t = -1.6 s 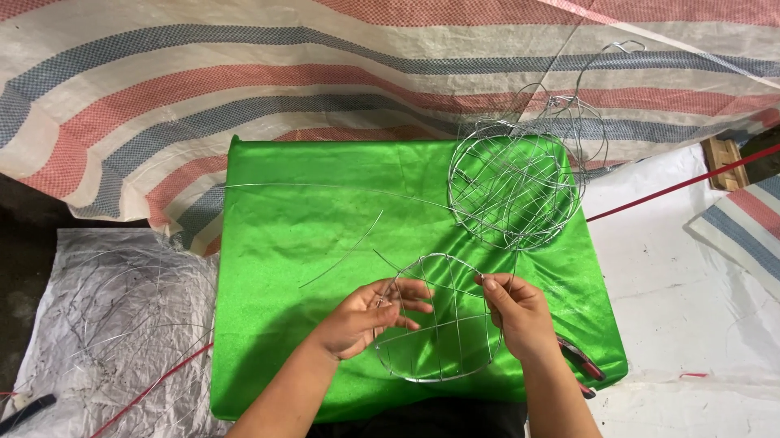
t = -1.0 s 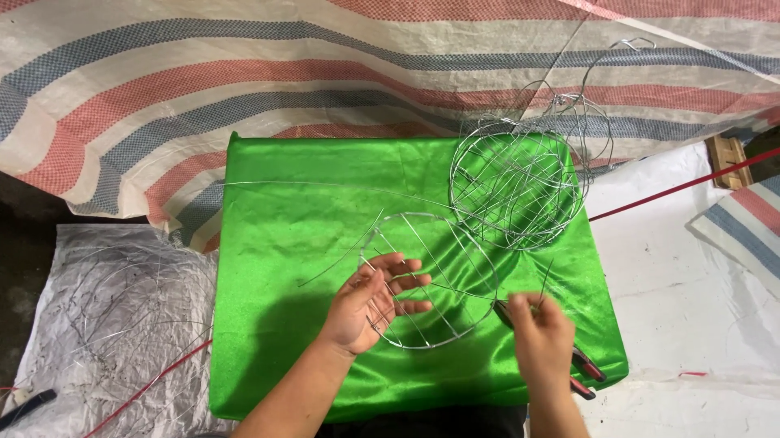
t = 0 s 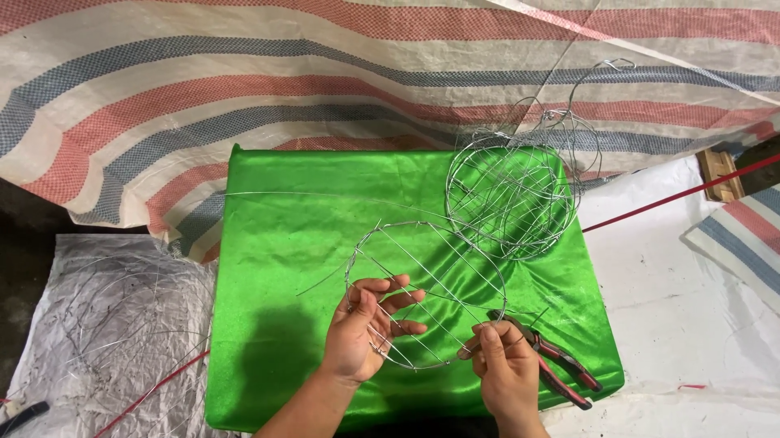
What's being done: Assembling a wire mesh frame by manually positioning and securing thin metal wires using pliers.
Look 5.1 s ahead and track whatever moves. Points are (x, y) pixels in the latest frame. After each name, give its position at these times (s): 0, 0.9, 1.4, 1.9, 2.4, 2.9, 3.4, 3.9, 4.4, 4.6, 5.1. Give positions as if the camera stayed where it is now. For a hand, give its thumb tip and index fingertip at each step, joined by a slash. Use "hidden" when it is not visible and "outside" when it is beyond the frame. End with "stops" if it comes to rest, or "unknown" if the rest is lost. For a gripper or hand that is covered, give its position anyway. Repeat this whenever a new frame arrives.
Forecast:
round wire mesh frame: (425, 294) (425, 302) (419, 307) (405, 321) (412, 331) (402, 345) (397, 351) (411, 357) stops
left hand: (373, 291)/(386, 289) (373, 301)/(387, 299) (368, 308)/(390, 296) (355, 315)/(382, 309) (353, 316)/(390, 305) (350, 338)/(391, 333) (339, 333)/(377, 347) (373, 339)/(392, 356) (370, 329)/(396, 340) (369, 334)/(395, 340) (361, 344)/(399, 351)
right hand: (489, 331)/(476, 333) (494, 329)/(484, 340) (512, 337)/(500, 318) (552, 313)/(529, 293) (519, 305)/(505, 294) (506, 309)/(485, 304) (490, 319)/(477, 310) (485, 324)/(474, 313) (502, 320)/(476, 318) (499, 323)/(476, 321) (494, 327)/(474, 325)

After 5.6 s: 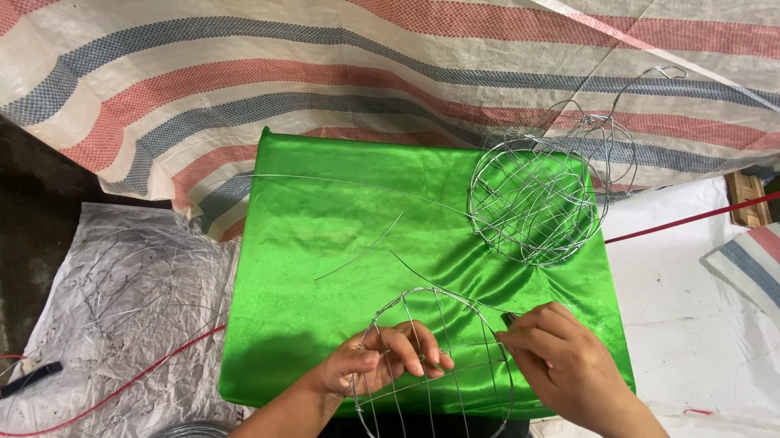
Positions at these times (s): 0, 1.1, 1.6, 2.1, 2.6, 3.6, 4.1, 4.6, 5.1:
round wire mesh frame: (433, 367) (438, 362) (438, 357) (447, 359) (443, 357) (446, 361) (445, 350) stops
left hand: (382, 360)/(415, 374) (413, 337)/(428, 317) (410, 326)/(423, 313) (413, 329)/(427, 320) (412, 328)/(432, 316) (422, 346)/(429, 335) (409, 344)/(411, 331) (403, 348)/(404, 336) (399, 345)/(402, 335)
right hand: (508, 348)/(499, 334) (448, 342)/(455, 345) (447, 345)/(448, 345) (462, 354)/(460, 345) (458, 341)/(459, 349) (449, 340)/(448, 343) (534, 307)/(525, 290) (518, 317)/(512, 305) (521, 311)/(513, 310)

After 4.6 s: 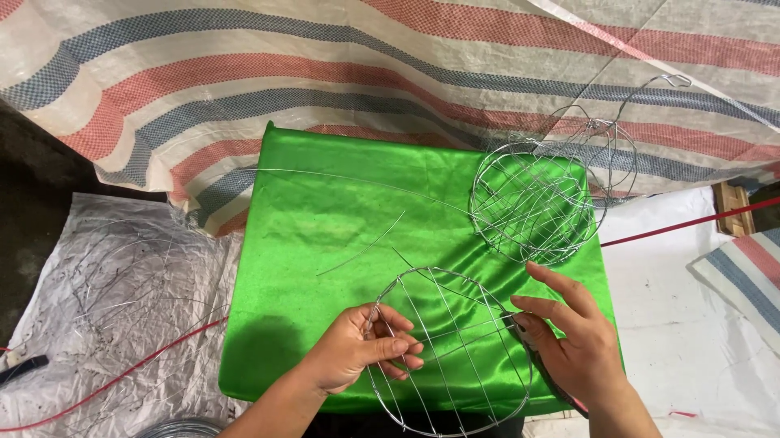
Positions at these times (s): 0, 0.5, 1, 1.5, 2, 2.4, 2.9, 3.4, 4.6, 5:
round wire mesh frame: (448, 352) (446, 351) (444, 350) (443, 351) (438, 357) (440, 351) (443, 349) (444, 347) (448, 343) (455, 319)
left hand: (407, 345)/(408, 333) (403, 342)/(406, 331) (401, 339)/(407, 329) (399, 332)/(425, 321) (402, 367)/(435, 317) (404, 361)/(432, 307) (404, 366)/(434, 316) (408, 368)/(436, 344) (404, 356)/(424, 330) (393, 325)/(404, 305)
right hand: (521, 315)/(516, 303) (525, 310)/(517, 309) (516, 308)/(508, 306) (513, 320)/(508, 308) (494, 322)/(496, 327) (496, 308)/(496, 318) (488, 287)/(490, 305) (481, 281)/(478, 304) (487, 286)/(477, 287) (506, 274)/(498, 287)

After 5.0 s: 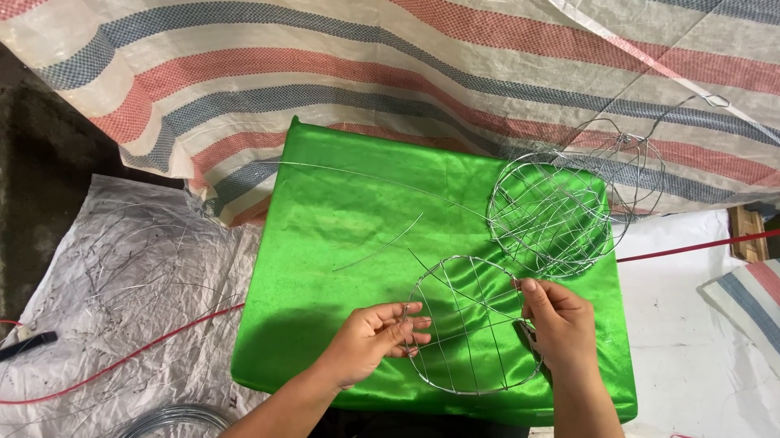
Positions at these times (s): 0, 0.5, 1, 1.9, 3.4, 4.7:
round wire mesh frame: (473, 325) (476, 326) (475, 324) (442, 315) (444, 319) (453, 322)
left hand: (412, 327)/(421, 307) (409, 327)/(424, 308) (411, 330)/(420, 306) (401, 325)/(399, 296) (398, 316)/(397, 299) (404, 317)/(406, 306)
right hand: (526, 284)/(517, 296) (529, 284)/(521, 300) (531, 282)/(520, 281) (433, 315)/(404, 310) (421, 311)/(408, 306) (428, 316)/(408, 298)

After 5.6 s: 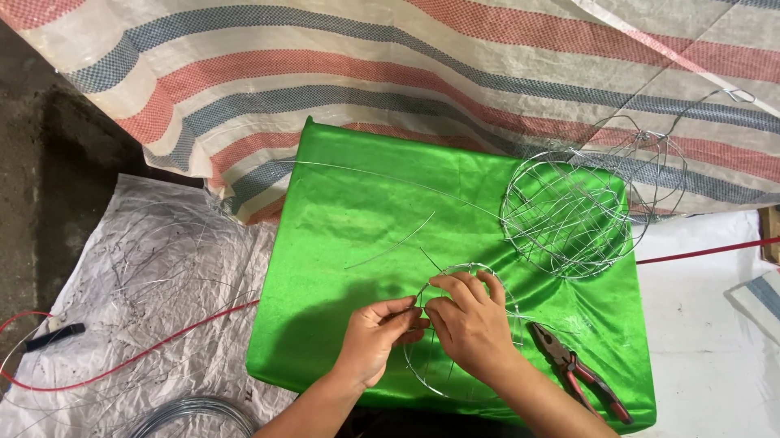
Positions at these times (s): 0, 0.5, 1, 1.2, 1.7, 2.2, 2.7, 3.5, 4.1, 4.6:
round wire mesh frame: (461, 331) (467, 323) (464, 306) (463, 311) (468, 311) (469, 321) (470, 323) (467, 317) (461, 325) (464, 327)
left hand: (415, 314)/(416, 301) (413, 313)/(416, 300) (400, 298)/(405, 283) (413, 302)/(416, 283) (431, 296)/(437, 292) (431, 300)/(444, 300) (427, 300)/(441, 302) (413, 298)/(432, 296) (408, 299)/(422, 297) (418, 310)/(426, 306)
right hand: (430, 305)/(432, 311) (438, 299)/(438, 295) (571, 291)/(538, 278) (528, 300)/(521, 293) (457, 308)/(457, 305) (455, 300)/(453, 303) (462, 301)/(450, 305) (535, 311)/(529, 295) (526, 313)/(520, 308) (533, 317)/(527, 310)

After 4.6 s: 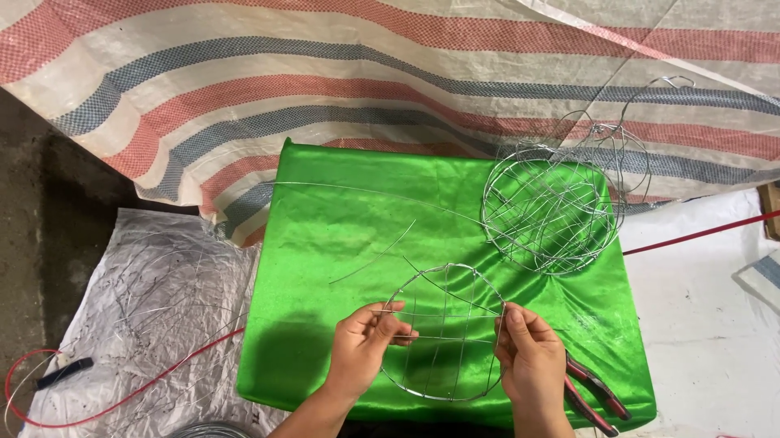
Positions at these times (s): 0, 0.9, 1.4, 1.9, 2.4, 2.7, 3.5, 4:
left hand: (393, 317)/(403, 313) (403, 318)/(402, 312) (401, 319)/(403, 314) (392, 324)/(409, 318) (390, 322)/(401, 318) (404, 330)/(395, 298) (384, 310)/(404, 311) (385, 312)/(411, 306)
right hand: (511, 315)/(506, 309) (511, 321)/(499, 310) (506, 320)/(497, 317) (504, 313)/(500, 303) (501, 306)/(494, 297) (500, 305)/(493, 299) (491, 307)/(481, 299) (487, 308)/(477, 299)

